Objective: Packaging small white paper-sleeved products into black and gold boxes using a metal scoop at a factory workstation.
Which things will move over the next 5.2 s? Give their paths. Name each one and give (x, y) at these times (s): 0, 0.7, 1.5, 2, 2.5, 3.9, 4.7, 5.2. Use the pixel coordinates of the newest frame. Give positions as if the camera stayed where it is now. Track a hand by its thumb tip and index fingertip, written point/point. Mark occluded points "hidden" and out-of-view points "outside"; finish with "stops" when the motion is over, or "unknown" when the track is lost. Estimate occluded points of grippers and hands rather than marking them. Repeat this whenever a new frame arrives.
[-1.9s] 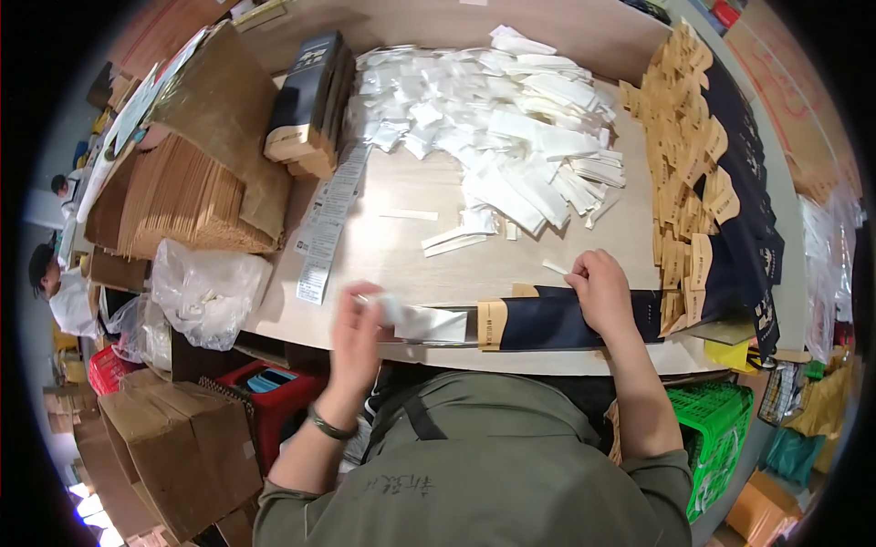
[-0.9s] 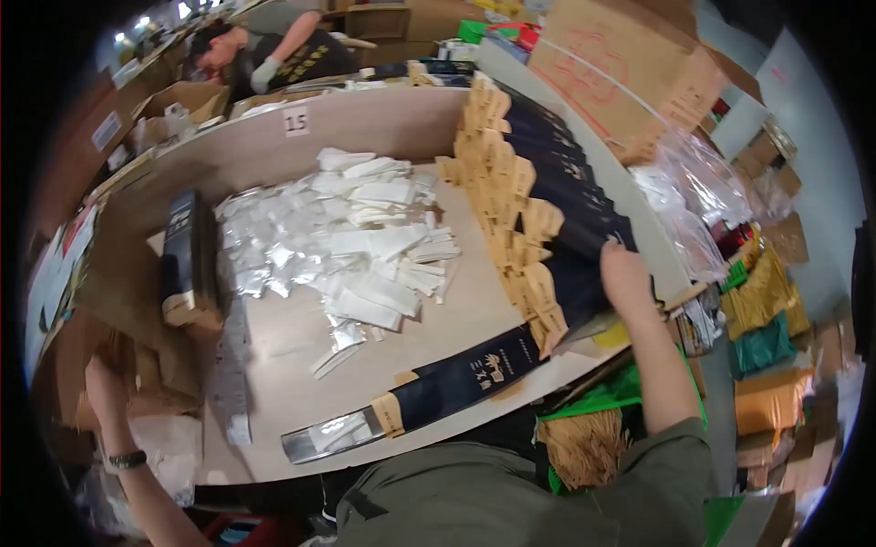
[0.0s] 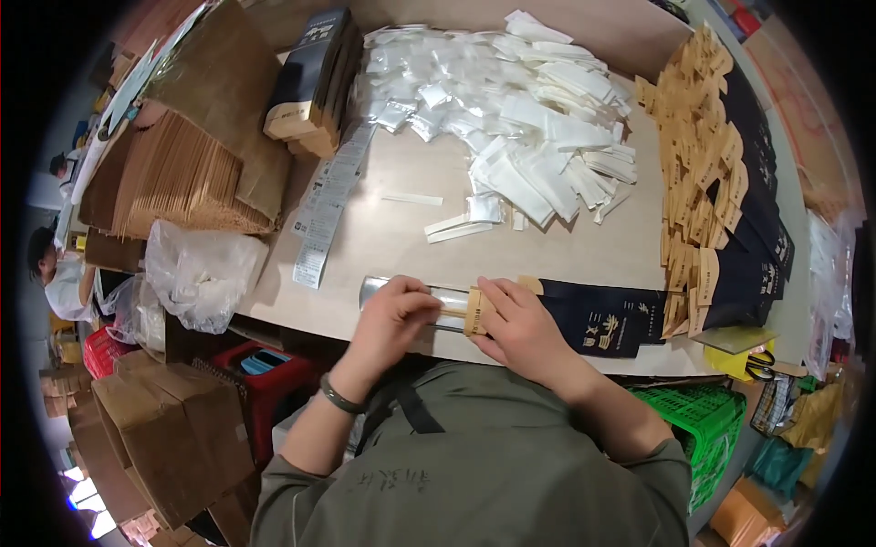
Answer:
metal scoop: (438, 305) (464, 246) (459, 322) (443, 311) stops
black and gold sleeve: (561, 323) (766, 248) hidden hidden hidden hidden hidden hidden
black and gold sleeve: (595, 294) (595, 294) (601, 312) (577, 305) stops
pile of white paper packets: (554, 130) (554, 130) (554, 130) (555, 122) (563, 144) (550, 199) (544, 210) (562, 200)
pile of clear sachets: (427, 82) (427, 82) (427, 82) (427, 82) (427, 82) (427, 82) (425, 96) (424, 124)
left hand: (419, 314)/(421, 304) (428, 316)/(413, 290) (415, 357)/(413, 300) (487, 208)/(518, 167) (521, 226)/(543, 168) (575, 94)/(575, 69) (458, 68)/(442, 51) (435, 107)/(435, 91)
right hand: (481, 347)/(488, 321) (655, 231)/(664, 234) (510, 303)/(515, 304) (578, 188)/(589, 173) (580, 133)/(579, 79) (579, 136)/(586, 109) (562, 65)/(575, 66) (442, 113)/(443, 102)

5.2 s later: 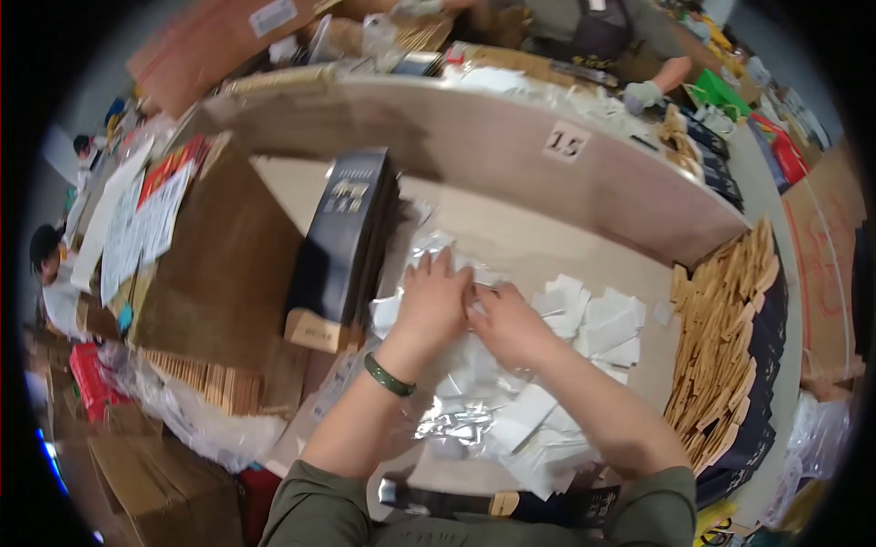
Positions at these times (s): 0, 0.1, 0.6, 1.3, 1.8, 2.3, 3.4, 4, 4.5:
stack of black and gold sleeves: (342, 246) (342, 246) (342, 246) (342, 246) (342, 246) (342, 246) (372, 249) (354, 261) (349, 250)
pile of clear sachets: (452, 356) (426, 376) (432, 369) (413, 395) (408, 370) (408, 370) (478, 352) (467, 369) (440, 410)
strip of printed labels: (333, 390) (333, 390) (336, 392) (343, 396) (344, 414) (355, 402) (339, 433) stops
left hand: (461, 299)/(463, 276) (460, 323)/(468, 293) (365, 423)/(334, 387) (341, 419)/(331, 406) (351, 432)/(333, 410) (361, 430)/(340, 401) (433, 390)/(414, 353) (414, 363)/(426, 344) (377, 352)/(376, 350)
right hand: (469, 313)/(470, 289) (475, 331)/(477, 315) (397, 169)/(390, 179) (464, 283)/(444, 268) (392, 176)/(380, 183) (448, 201)/(438, 195) (454, 211)/(447, 202) (499, 264)/(505, 233) (424, 298)/(427, 263)

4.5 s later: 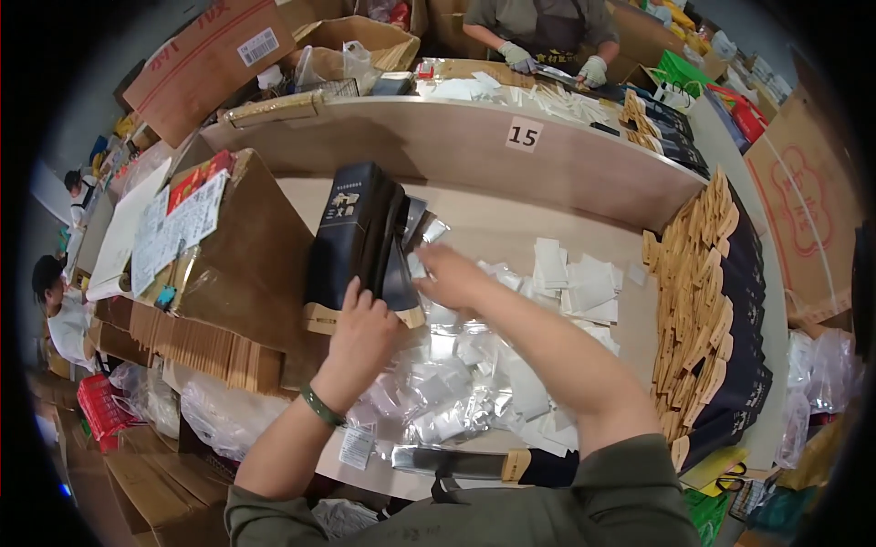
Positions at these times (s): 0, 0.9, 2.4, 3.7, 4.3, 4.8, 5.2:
pile of white paper packets: (564, 349) (564, 349) (552, 349) (537, 343) (547, 335) stops
pile of clear sachets: (445, 369) (444, 351) (446, 338) (417, 352) (427, 345) (436, 327) (431, 334)
small clear sachet: hidden hidden hidden (376, 437) (455, 481) stops
left hand: (385, 331)/(384, 330) (419, 441)/(407, 382) (535, 384)/(545, 368) (370, 432)/(364, 416) (404, 448)/(396, 430) (420, 395)/(415, 360) (208, 334)/(202, 318)
right hand: (422, 283)/(422, 254) (480, 269)/(483, 263) (576, 395)/(599, 356) (594, 414)/(595, 407) (491, 391)/(497, 384) (514, 379)/(514, 371) (545, 366)/(544, 363)

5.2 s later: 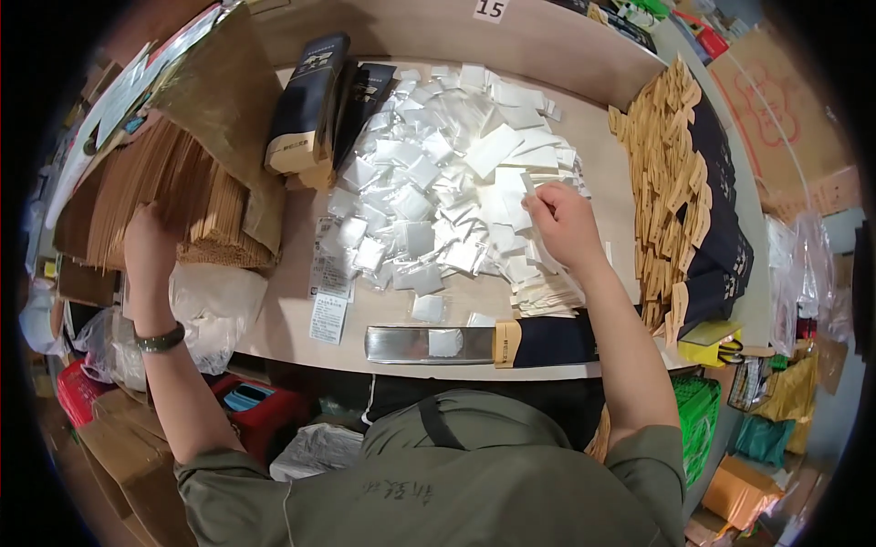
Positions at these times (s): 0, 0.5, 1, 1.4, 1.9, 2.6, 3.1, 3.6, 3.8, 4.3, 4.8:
metal scoop: (438, 345) (438, 345) (438, 345) (423, 345) (439, 344) (413, 332) (424, 291) (541, 376) (539, 344) (456, 356) (421, 347)
black and gold sleeve: (564, 341) (564, 341) (568, 335) (563, 337) (571, 337) (554, 350) (732, 270) hidden hidden hidden hidden
black and gold sleeve: hidden hidden hidden hidden hidden (610, 333) (610, 333) (597, 348) (600, 349) (586, 355) (560, 360)
pair of wooden chopsticks: hidden hidden (239, 358) (389, 248) (415, 346) hidden hidden hidden hidden hidden hidden
folded white napkin: (515, 196) (490, 320) (441, 344) (433, 343) (440, 340) hidden hidden hidden hidden hidden hidden
left hand: (169, 216)/(163, 203) (164, 195)/(166, 182) (245, 363)/(255, 358) (367, 322)/(377, 321) (338, 353)/(340, 351) (467, 350)/(466, 327) (423, 361)/(412, 340) (505, 424)/(514, 379) (502, 397)/(499, 366) (427, 392)/(426, 343) (474, 316)/(478, 287)
right hand: (531, 202)/(529, 203) (522, 315)/(521, 310) (464, 354)/(467, 347) (447, 356)/(449, 347) (501, 367)/(507, 346) (480, 368)/(481, 349) (681, 267)/(696, 247) (553, 381)/(554, 355) (551, 381)/(548, 349) (508, 359)/(517, 361) (573, 268)/(577, 269)

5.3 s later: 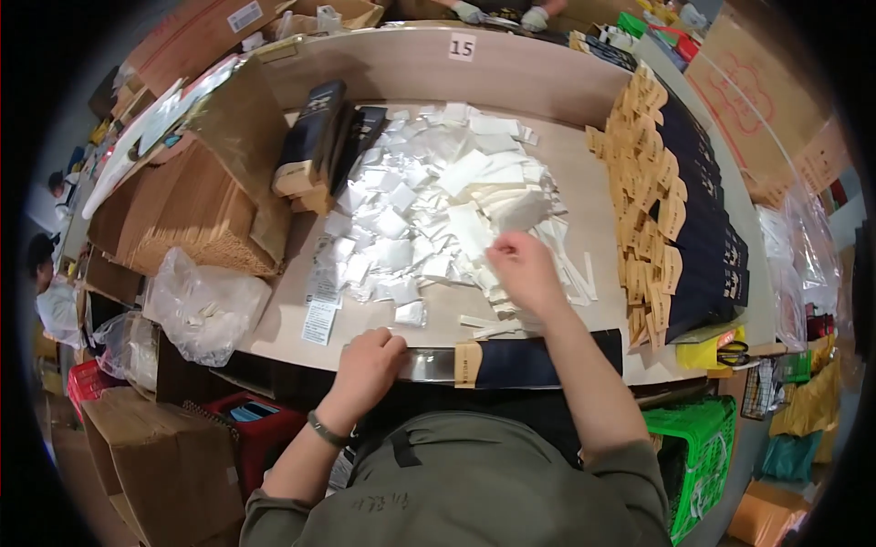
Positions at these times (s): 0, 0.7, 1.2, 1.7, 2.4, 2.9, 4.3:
metal scoop: (422, 364) (422, 364) (422, 364) (419, 349) (438, 314) (433, 340) (398, 357)
black and gold sleeve: (537, 362) (520, 361) (538, 359) (532, 370) (706, 252) hidden hidden
black and gold sleeve: hidden hidden hidden (546, 348) (546, 348) (556, 354) (519, 359)
pair of wooden chopsticks: hidden hidden (287, 351) (433, 359) hidden hidden hidden
folded white napkin: (472, 235) (409, 361) (414, 361) (428, 357) hidden hidden hidden
left hand: (396, 358)/(395, 352) (198, 208)/(200, 207) (274, 354)/(277, 347) (400, 346)/(402, 337) (421, 385)/(410, 356) (411, 381)/(397, 347) (304, 295)/(308, 278)
right hand: (493, 253)/(499, 255) (431, 367)/(432, 362) (466, 386)/(470, 368) (459, 385)/(463, 363) (620, 259)/(635, 260) (479, 369)/(496, 364) (518, 265)/(513, 256)

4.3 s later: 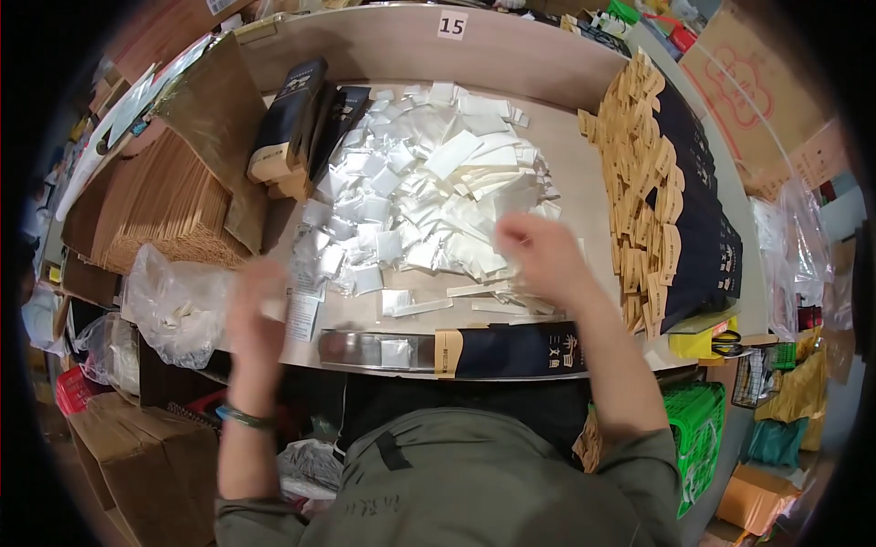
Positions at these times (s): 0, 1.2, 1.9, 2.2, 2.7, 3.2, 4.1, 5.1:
metal scoop: (386, 351) (386, 351) (388, 366) (418, 321) (428, 333) (390, 349) stops
black and gold sleeve: (513, 351) (523, 355) (558, 356) (737, 192) stops
black and gold sleeve: hidden hidden (580, 390) (580, 390) (554, 349) (525, 348) (525, 348) (533, 351)
small clear sachet: hidden hidden hidden hidden hidden (377, 282) (379, 354) hidden
left hand: (283, 289)/(287, 271) (303, 347)/(300, 346) (379, 369)/(372, 340) (414, 380)/(403, 355) (396, 372)/(383, 333) (390, 299)/(393, 253) (346, 337)/(321, 311) (302, 365)/(304, 358)
right hand: (511, 253)/(505, 243) (457, 380)/(464, 359) (436, 381)/(436, 371) (607, 271)/(619, 257) (468, 346)/(484, 347) (433, 320)/(441, 315) (498, 246)/(503, 241) (459, 383)/(461, 363)

